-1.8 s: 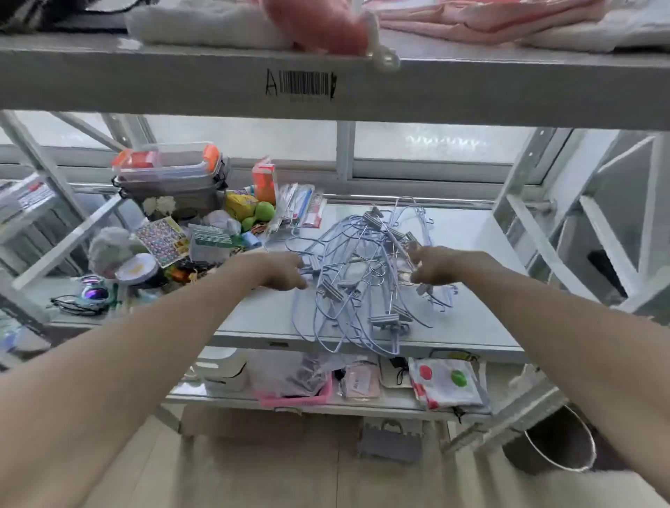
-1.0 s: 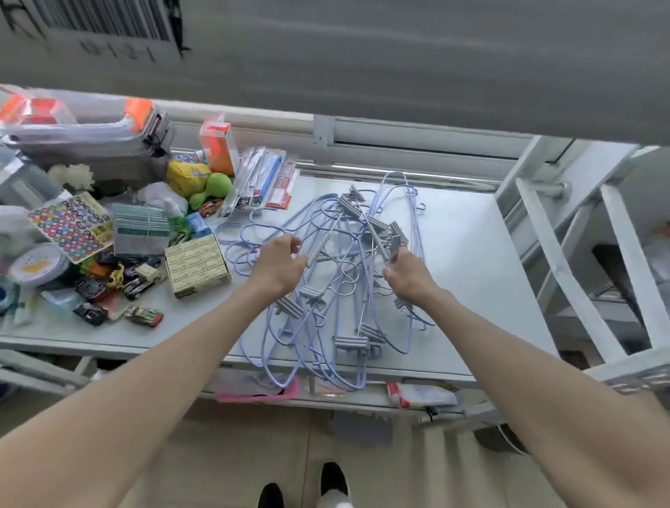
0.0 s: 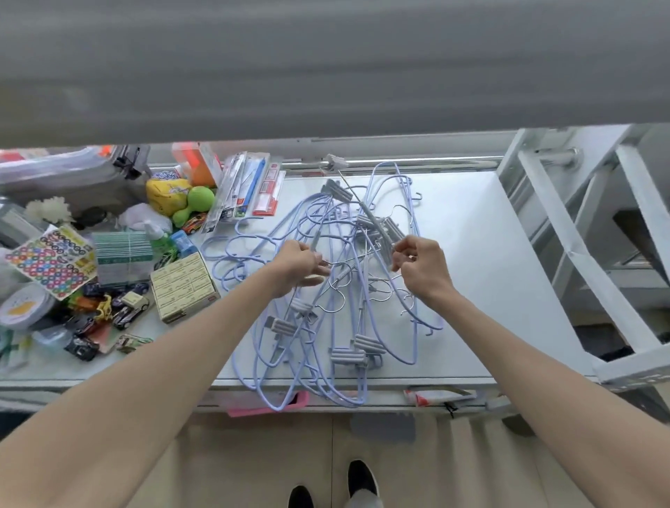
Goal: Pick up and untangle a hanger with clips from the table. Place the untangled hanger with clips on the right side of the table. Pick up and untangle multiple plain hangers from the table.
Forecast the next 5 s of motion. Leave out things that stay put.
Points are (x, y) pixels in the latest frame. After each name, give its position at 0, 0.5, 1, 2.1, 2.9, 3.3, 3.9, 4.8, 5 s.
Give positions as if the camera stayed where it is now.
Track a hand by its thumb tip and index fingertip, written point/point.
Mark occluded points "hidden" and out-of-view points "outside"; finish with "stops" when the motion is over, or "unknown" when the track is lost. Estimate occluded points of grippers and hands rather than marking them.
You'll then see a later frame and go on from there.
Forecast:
gray clip hanger: (312, 249) (282, 222) (291, 253) (455, 256) (471, 264) stops
gray clip hanger: (380, 230) (331, 209) (307, 249) (478, 254) (505, 268) stops
blue plain hanger: (387, 251) (387, 251) (387, 251) (387, 251) (393, 241) (384, 245) (377, 245) (372, 265) (382, 265)
left hand: (317, 256)/(318, 259) (288, 228)/(300, 223) (300, 232)/(303, 239) (481, 265)/(474, 260) (327, 238)/(331, 233) (342, 261)/(338, 258) (289, 220)/(300, 217) (266, 217)/(289, 224) (270, 224)/(291, 232)
right hand: (401, 259)/(393, 257) (348, 244)/(343, 249) (322, 264)/(321, 273) (448, 286)/(460, 291) (467, 284)/(508, 265) (380, 269)/(388, 275) (377, 245)/(376, 248) (360, 286)/(360, 275) (403, 289)/(414, 288)

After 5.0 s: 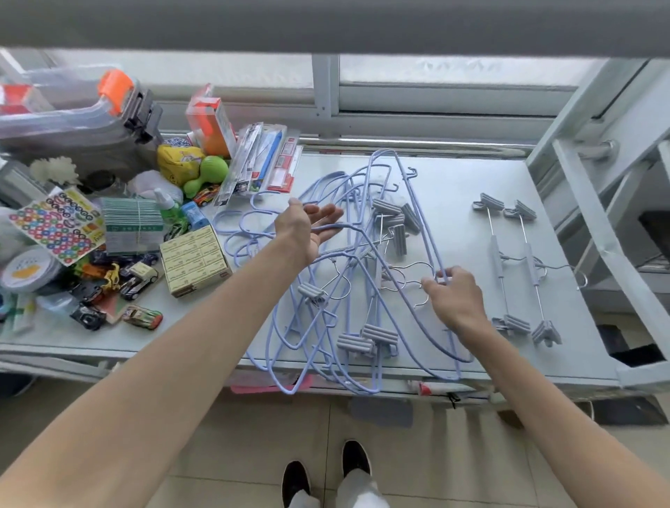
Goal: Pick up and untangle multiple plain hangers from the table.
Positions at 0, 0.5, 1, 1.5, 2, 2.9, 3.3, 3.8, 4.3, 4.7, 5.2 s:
blue plain hanger: (400, 251) (422, 236) (417, 235) (301, 260) (293, 303) (302, 305) (299, 314) (235, 314) (218, 334) (245, 313) (259, 315)
blue plain hanger: (396, 274) (414, 260) (432, 282) (426, 286) (421, 271) (314, 298) (306, 297) (246, 292) (229, 315) (254, 300) hidden
blue plain hanger: hidden hidden hidden hidden hidden hidden (343, 276) (332, 274) (344, 254) (339, 184) (268, 303)
left hand: (290, 200)/(313, 210) (311, 193)/(333, 206) (307, 184)/(334, 191) (183, 229)/(218, 225) (161, 267)/(201, 266) (167, 285)/(183, 294) (172, 294)/(158, 314) (70, 300)/(53, 331) (57, 342)/(33, 372) (99, 315)/(86, 344) (126, 300)/(128, 316)
right hand: (425, 278)/(435, 278) (463, 267)/(454, 287) (455, 270)/(445, 289) (455, 267)/(454, 272) (458, 268)/(450, 272) (355, 272)/(341, 280) (345, 281)/(341, 290) (331, 264)/(338, 274) (359, 253)/(352, 252) (367, 218)/(356, 217) (316, 302)/(311, 311)

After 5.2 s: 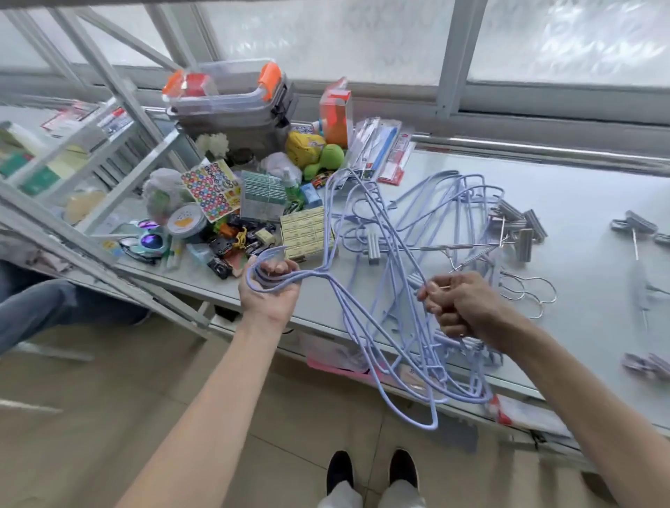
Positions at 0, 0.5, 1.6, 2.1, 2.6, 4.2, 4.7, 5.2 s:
bunch of gray clip hangers: (477, 265) (477, 265) (480, 267) (478, 262) (477, 256) (484, 266) (502, 254) (561, 267)
blue plain hanger: (366, 293) (379, 292) (331, 296) (326, 297) (321, 298) hidden hidden (346, 293)
blue plain hanger: hidden hidden (435, 270) (434, 256) (434, 242) (436, 248) (442, 251) (442, 251)
left hand: (258, 256)/(264, 268) (247, 252)/(260, 270) (205, 243)/(198, 267) unknown
right hand: (426, 291)/(422, 298) (422, 287)/(431, 311) (463, 232)/(524, 243) unknown

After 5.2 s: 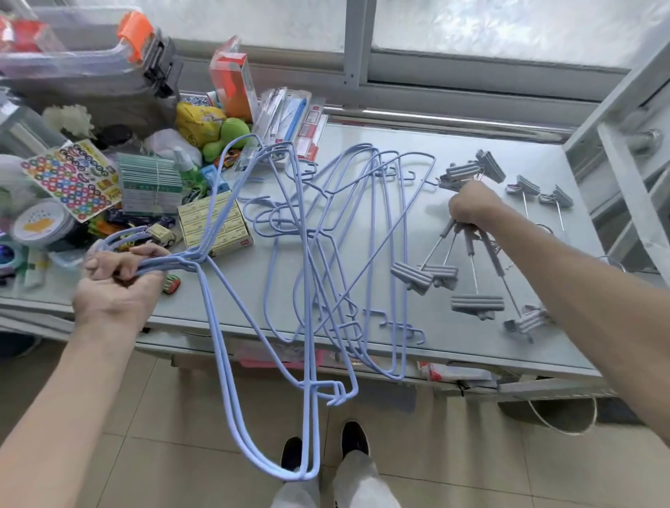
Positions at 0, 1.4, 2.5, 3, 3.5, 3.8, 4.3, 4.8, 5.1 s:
bunch of gray clip hangers: (467, 236) (474, 249) stops
blue plain hanger: (262, 288) (240, 307) (310, 276) (312, 280) (290, 268) (264, 280) (262, 279) (299, 281) (313, 277)
blue plain hanger: (361, 228) (381, 211) (321, 272) (318, 275) hidden hidden hidden hidden hidden
blue plain hanger: (372, 257) (372, 257) (372, 257) (372, 257) (372, 257) (363, 248) (420, 187) (401, 171) (322, 267)
left hand: (126, 242)/(107, 262) (77, 254)/(54, 284) (179, 242)/(189, 241) (170, 229)/(175, 258) (134, 229)/(129, 274) (97, 241)/(88, 289) (97, 258)/(90, 304) (159, 256)/(160, 288) (170, 249)/(180, 254)
right hand: (464, 210)/(457, 221) (411, 203)/(411, 201) (342, 250)/(347, 257) (369, 241)/(370, 261) (417, 249)/(424, 270) (406, 254)/(409, 262) (453, 196)/(453, 189) (438, 177)/(440, 177) (361, 251)/(351, 255)

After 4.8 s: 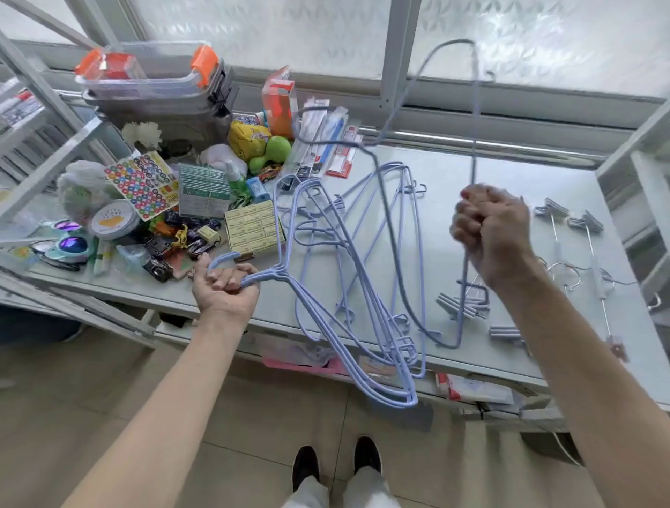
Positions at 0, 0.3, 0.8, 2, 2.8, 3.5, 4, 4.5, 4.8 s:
blue plain hanger: (330, 285) (343, 282) (340, 280) (309, 280) (305, 282) (326, 281) (320, 281) (312, 266) (319, 287)
blue plain hanger: (431, 189) (354, 271) (344, 278) hidden hidden hidden hidden hidden hidden
blue plain hanger: (387, 262) (387, 262) (387, 262) (382, 259) (446, 171) (330, 268) (315, 274) hidden hidden
blue plain hanger: hidden hidden hidden (365, 243) (365, 243) (365, 243) (366, 245) (397, 207) (455, 142)
left hand: (210, 254)/(211, 281) (220, 248)/(229, 253) (227, 244)/(223, 270) (181, 274)/(164, 295) (181, 273)/(170, 295) (206, 255)/(208, 270) (210, 254)/(197, 288) (183, 253)/(170, 289) (204, 265)/(193, 296)
right hand: (465, 196)/(467, 196) (389, 260)/(379, 263) (363, 277)/(377, 278) (424, 272)/(426, 276) (481, 210)/(497, 192) (374, 250)/(374, 256) (385, 278)/(400, 280) (425, 242)/(419, 231) (476, 222)/(466, 192)

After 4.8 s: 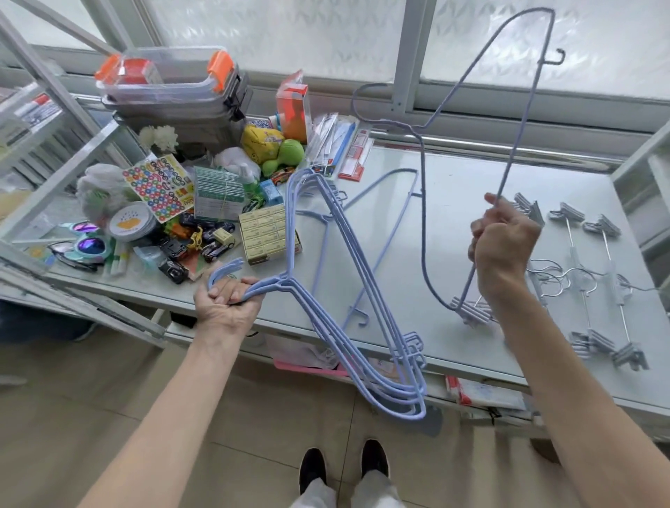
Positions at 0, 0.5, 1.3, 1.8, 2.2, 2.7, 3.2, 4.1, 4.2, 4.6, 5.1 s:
blue plain hanger: (335, 290) (353, 289) (350, 290) (306, 295) (295, 283) (355, 289) (366, 281) (366, 276) (369, 272) (377, 258) (369, 252)
blue plain hanger: (473, 147) (357, 277) (352, 288) hidden hidden hidden hidden hidden hidden hidden hidden
blue plain hanger: (356, 233) (356, 233) (356, 233) (353, 233) (386, 214) (495, 121) (371, 267) (369, 272) hidden hidden hidden
left hand: (222, 268)/(212, 298) (232, 260)/(253, 265) (237, 243)/(238, 268) (188, 254)/(188, 260) (156, 249)/(157, 256) (250, 237)/(248, 253) (232, 225)/(260, 243) (281, 224)/(275, 230) (286, 216)/(283, 222) (302, 222)/(294, 217) (283, 219)/(264, 217)
right hand: (493, 226)/(483, 196) (394, 275)/(380, 273) (406, 274)/(421, 299) (364, 261)/(377, 263) (417, 215)/(408, 229) (532, 158)/(511, 182) (407, 272)/(410, 299) (406, 301)/(407, 291) (407, 301)/(408, 291) (410, 288)/(411, 282) (399, 281)/(403, 261)

